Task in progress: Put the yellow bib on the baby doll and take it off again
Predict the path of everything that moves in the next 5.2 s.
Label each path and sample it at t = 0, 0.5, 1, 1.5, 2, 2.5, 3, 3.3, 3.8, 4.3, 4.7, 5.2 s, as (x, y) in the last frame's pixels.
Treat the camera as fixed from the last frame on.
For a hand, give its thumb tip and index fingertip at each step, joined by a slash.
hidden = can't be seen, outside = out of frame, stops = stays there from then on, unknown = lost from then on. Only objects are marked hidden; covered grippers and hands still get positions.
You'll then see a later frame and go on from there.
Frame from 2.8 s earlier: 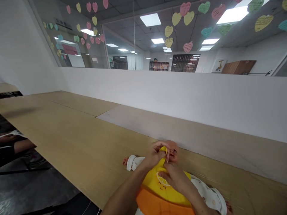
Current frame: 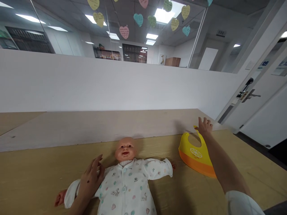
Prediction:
baby doll in white pajamas: (124, 189) (124, 189) (124, 189) (124, 196) (125, 185) (127, 172) (130, 163) (129, 157) stops
left hand: (101, 165)/(102, 157) (103, 166)/(106, 163) (107, 173)/(111, 170) (91, 190)/(104, 175) (95, 174)/(103, 164) (103, 157)/(105, 154) (105, 152)/(107, 148) (104, 147)/(106, 143) (98, 148)/(99, 142) unknown
right hand: (196, 126)/(199, 118) (175, 141)/(173, 138) (152, 179)/(148, 161) (156, 170)/(152, 163) (153, 162)/(150, 156) (151, 152)/(149, 149) (149, 145)/(147, 142) (147, 141)/(148, 137) (150, 140)/(150, 134) (154, 140)/(157, 134) (155, 142)/(158, 135) (158, 141)/(161, 136)

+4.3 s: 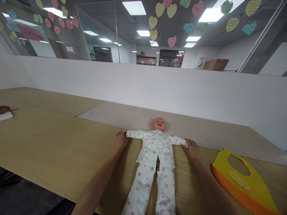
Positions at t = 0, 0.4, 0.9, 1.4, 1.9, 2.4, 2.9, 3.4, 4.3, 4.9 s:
right hand: (182, 145)/(186, 140) (183, 146)/(187, 141) (187, 147)/(190, 143) (188, 148)/(190, 152) (188, 148)/(188, 150) (184, 149)/(185, 151) (182, 150)/(181, 152) (183, 150)/(181, 150) (188, 151)/(185, 150) (188, 149)/(184, 149)

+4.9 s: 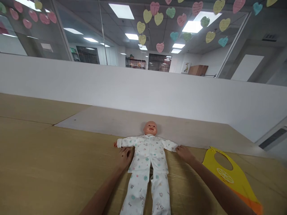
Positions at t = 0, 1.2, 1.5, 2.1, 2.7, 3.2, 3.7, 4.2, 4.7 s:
left hand: (129, 152)/(131, 154) (126, 151)/(128, 149) (121, 148)/(119, 151) (123, 143)/(123, 147) (127, 146)/(127, 144) (132, 144)/(133, 136) (132, 139)/(134, 135) (130, 152)/(134, 144) (127, 157)/(132, 149)

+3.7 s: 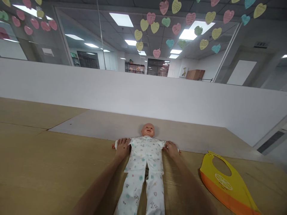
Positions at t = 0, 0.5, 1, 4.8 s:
yellow and orange bib: (224, 184) (224, 184) (224, 184) (168, 161)
left hand: (128, 144)/(130, 140) (125, 158)/(131, 150) (123, 163)/(128, 155) (134, 134)/(148, 142)
right hand: (165, 148)/(165, 148) (170, 154)/(169, 151) (168, 158)/(168, 158) (176, 133)/(173, 123)

